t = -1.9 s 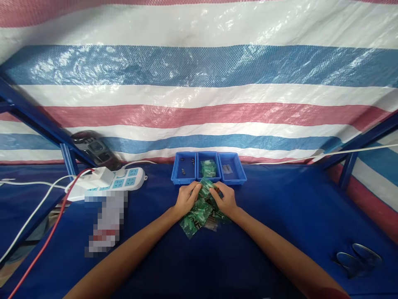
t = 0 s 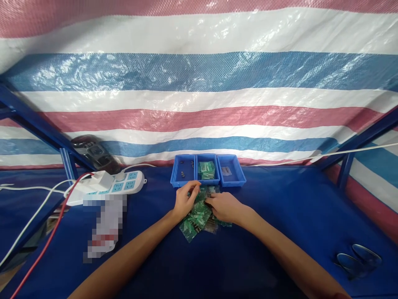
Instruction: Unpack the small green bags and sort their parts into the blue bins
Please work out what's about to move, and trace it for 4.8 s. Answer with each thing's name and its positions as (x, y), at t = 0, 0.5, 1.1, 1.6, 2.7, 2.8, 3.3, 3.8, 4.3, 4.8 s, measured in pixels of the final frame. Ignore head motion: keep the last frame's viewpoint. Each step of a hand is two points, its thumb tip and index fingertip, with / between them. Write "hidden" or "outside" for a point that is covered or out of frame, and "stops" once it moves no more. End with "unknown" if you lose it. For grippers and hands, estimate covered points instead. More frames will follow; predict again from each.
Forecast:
left hand: (198, 187)/(201, 185) (199, 187)/(201, 185) (204, 191)/(207, 188) (206, 193)/(208, 189) (205, 191)/(207, 188) (206, 191)/(206, 188) (202, 189)/(203, 187) (202, 190)/(204, 184) (202, 191)/(203, 183) (206, 194)/(207, 188)
right hand: (213, 208)/(209, 206) (207, 197)/(208, 197) (210, 187)/(208, 188) (209, 189)/(208, 191) stops

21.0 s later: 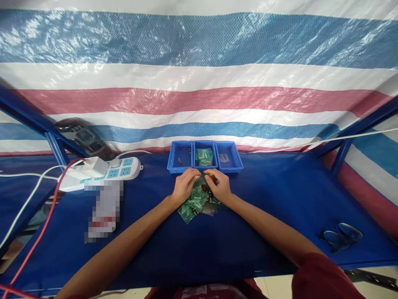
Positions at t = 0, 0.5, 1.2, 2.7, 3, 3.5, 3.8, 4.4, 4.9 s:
small dark part: (203, 173) (202, 175) (204, 173) (200, 177) (203, 173) (185, 147) hidden hidden hidden
left hand: (199, 176)/(201, 175) (200, 178)/(200, 174) (201, 178)/(202, 174) (199, 177)/(199, 184) (200, 177)/(202, 173) (184, 150)/(184, 148) (180, 155)/(180, 155) stops

